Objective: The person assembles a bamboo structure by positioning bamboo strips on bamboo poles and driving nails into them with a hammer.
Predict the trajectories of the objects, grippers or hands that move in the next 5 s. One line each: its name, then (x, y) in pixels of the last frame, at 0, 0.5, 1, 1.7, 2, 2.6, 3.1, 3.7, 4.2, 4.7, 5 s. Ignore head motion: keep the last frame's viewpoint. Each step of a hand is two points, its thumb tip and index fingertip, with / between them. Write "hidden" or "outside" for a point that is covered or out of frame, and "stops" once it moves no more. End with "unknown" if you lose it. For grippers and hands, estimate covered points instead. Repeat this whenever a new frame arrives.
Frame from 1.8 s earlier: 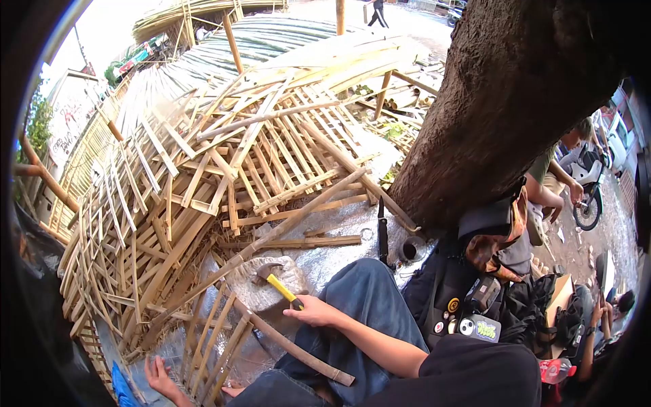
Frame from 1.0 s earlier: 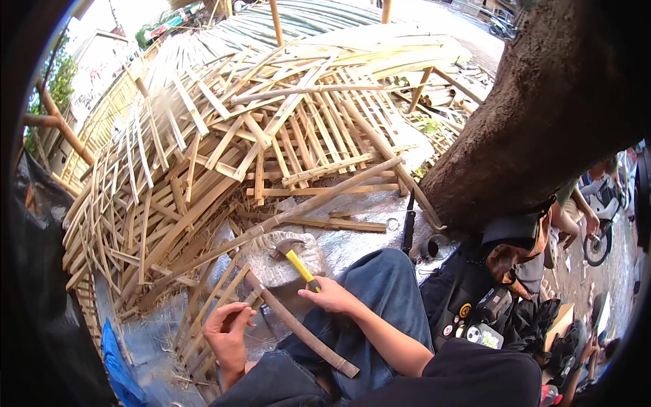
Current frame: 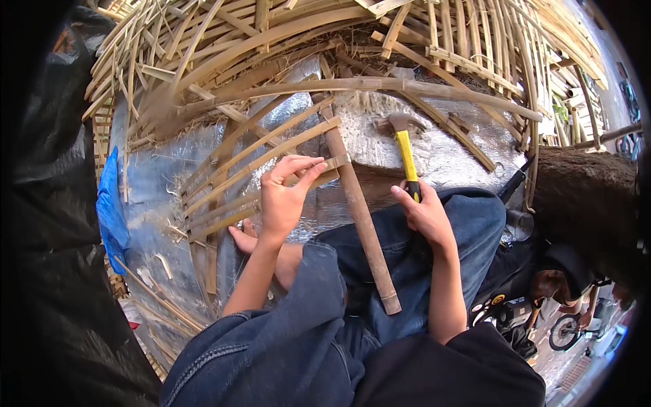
small metal nail: (325, 165) (317, 171) (320, 149) (312, 135) (305, 130) (324, 133) (327, 134) (332, 138) stops
left hand: (320, 170)/(318, 159) (316, 174)/(318, 164) (317, 155)/(317, 148) (310, 135)/(305, 136) (307, 132)/(304, 133) (321, 139)/(319, 129) (324, 140)/(324, 130) (329, 144)/(331, 129) (327, 141)/(330, 128) (327, 144)/(328, 129) (330, 148)/(332, 139)

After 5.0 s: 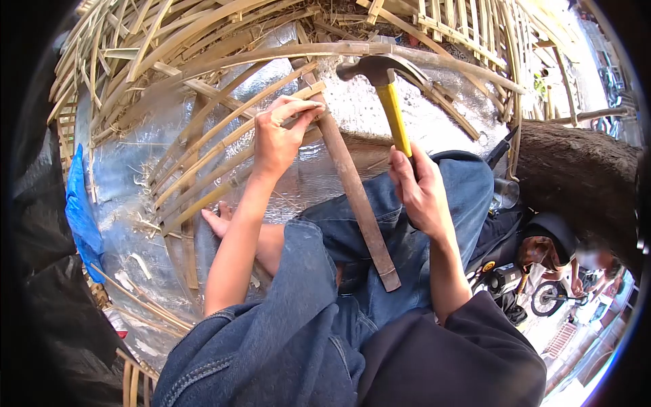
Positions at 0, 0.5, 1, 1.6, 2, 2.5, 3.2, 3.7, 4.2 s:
yellow-handled claw hammer: (392, 112) (371, 120) (360, 123) (361, 112) (360, 111) (356, 117) (357, 114) (382, 130) (378, 129)
small metal nail: (321, 108) (323, 107) (322, 111) (324, 111) (324, 111) (325, 112) (325, 111) (325, 111) (329, 92)
bamboo pole frame with slats: (339, 153) (339, 153) (339, 153) (339, 153) (339, 153) (339, 153) (339, 153) (339, 153) (347, 135)
left hand: (316, 114)/(319, 104) (317, 112)/(319, 104) (318, 115)/(319, 105) (318, 115)/(319, 107) (317, 116)/(319, 109) (317, 115)/(319, 108) (318, 115)/(319, 109) (319, 115)/(319, 108) (324, 97)/(323, 87)
right hand: (394, 154)/(391, 163) (383, 163)/(383, 167) (384, 158)/(392, 153) (387, 150)/(398, 147) (388, 149)/(398, 147) (387, 154)/(399, 151) (387, 152)/(398, 146) (378, 180)/(398, 172) (370, 195)/(393, 174)

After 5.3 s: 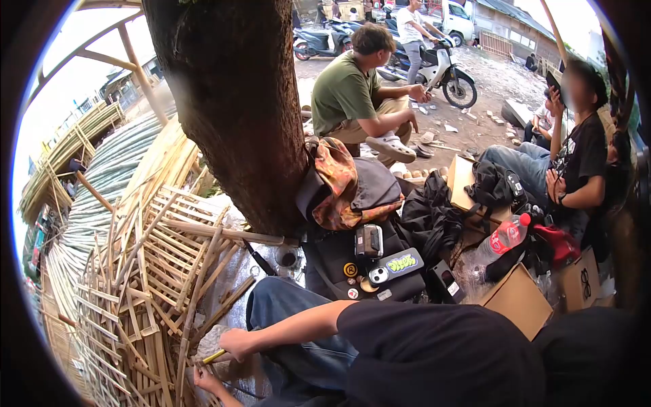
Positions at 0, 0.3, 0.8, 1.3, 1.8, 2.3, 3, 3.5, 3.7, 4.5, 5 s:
yellow-handled claw hammer: (213, 357) (203, 356) (202, 359) (222, 347) (220, 347) (209, 351) (199, 354) (197, 359) (194, 361) (192, 361) (197, 356)
right hand: (239, 357)/(234, 350) (224, 354)/(221, 351) (222, 357)/(222, 352) (245, 355)/(243, 345) (241, 353)/(240, 345) (232, 356)/(232, 351) (206, 358)/(222, 354) (206, 361)/(216, 356) (206, 363)/(214, 358) (204, 363)/(212, 358) (208, 358)/(217, 353)

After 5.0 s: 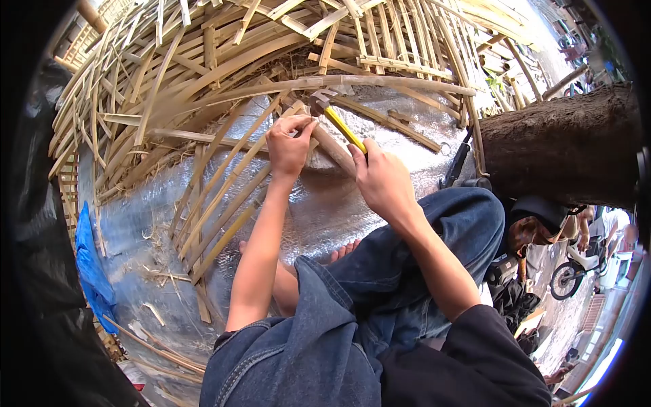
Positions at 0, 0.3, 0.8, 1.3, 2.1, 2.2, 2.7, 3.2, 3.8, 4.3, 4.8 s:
yellow-handled claw hammer: (342, 126) (348, 128) (336, 125) (331, 125) (347, 123) (356, 132) (472, 158) (386, 44) (366, 103) (362, 149) (361, 140)
right hand: (354, 149)/(365, 157) (358, 149)/(369, 159) (351, 148)/(362, 155) (347, 147)/(358, 154) (361, 148)/(368, 158) (370, 156)/(375, 167) (486, 208)/(478, 226) (434, 77)/(445, 85) (389, 119)/(406, 119) (357, 181)/(374, 165) (357, 170)/(370, 153)

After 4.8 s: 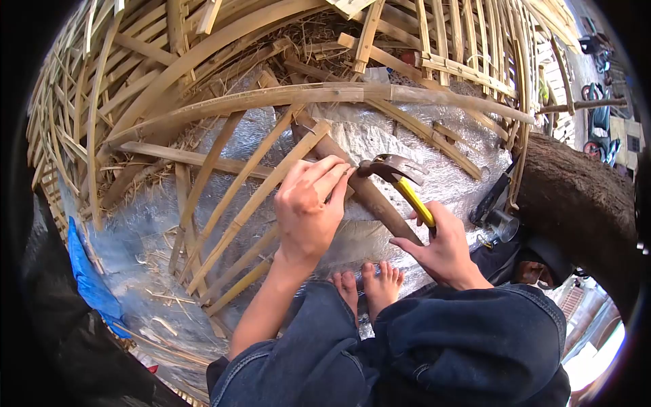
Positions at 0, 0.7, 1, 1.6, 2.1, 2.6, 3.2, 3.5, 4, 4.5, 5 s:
yellow-handled claw hammer: (409, 193) (349, 113) (351, 113) (414, 197) (412, 190) (436, 182) (429, 197) (412, 192) stops
small metal nail: (352, 170) (340, 176) (343, 179) (348, 172) (350, 171) (353, 166) (355, 169) stops
right hand: (399, 238)/(418, 216) (349, 178)/(365, 161) (349, 179)/(367, 159) (421, 225)/(421, 213) (428, 216)/(434, 210) (431, 216)/(439, 208) (429, 224)/(437, 217) (428, 220)/(437, 214) stops

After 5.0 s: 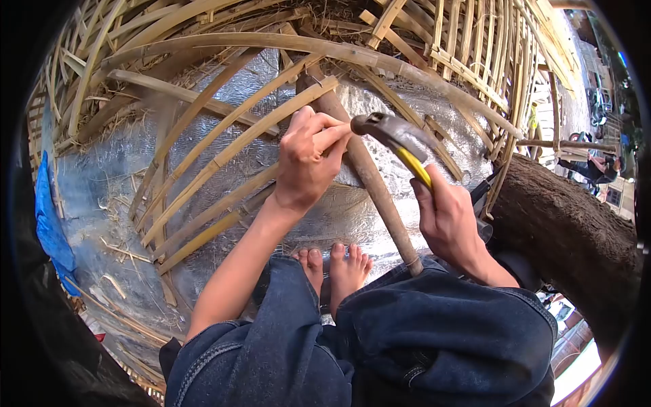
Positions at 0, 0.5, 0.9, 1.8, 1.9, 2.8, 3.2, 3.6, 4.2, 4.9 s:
yellow-handled claw hammer: (407, 157) (406, 157) (431, 165) (433, 152) (417, 156) (433, 150) (449, 150) (408, 157) (406, 163) (432, 160)
left hand: (347, 132)/(347, 128) (348, 133)/(348, 128) (346, 132)/(349, 128) (344, 131)/(350, 124) (346, 131)/(350, 126) (345, 131)/(351, 125) (351, 131)/(358, 118) (350, 133)/(354, 126) stops
right hand: (415, 188)/(424, 187) (417, 186)/(425, 184) (421, 191)/(430, 188) (424, 188)/(430, 180) (427, 187)/(429, 172) (428, 184)/(434, 180) (445, 181)/(449, 186) (419, 185)/(427, 185) (416, 190)/(425, 188) (425, 190)/(432, 183)

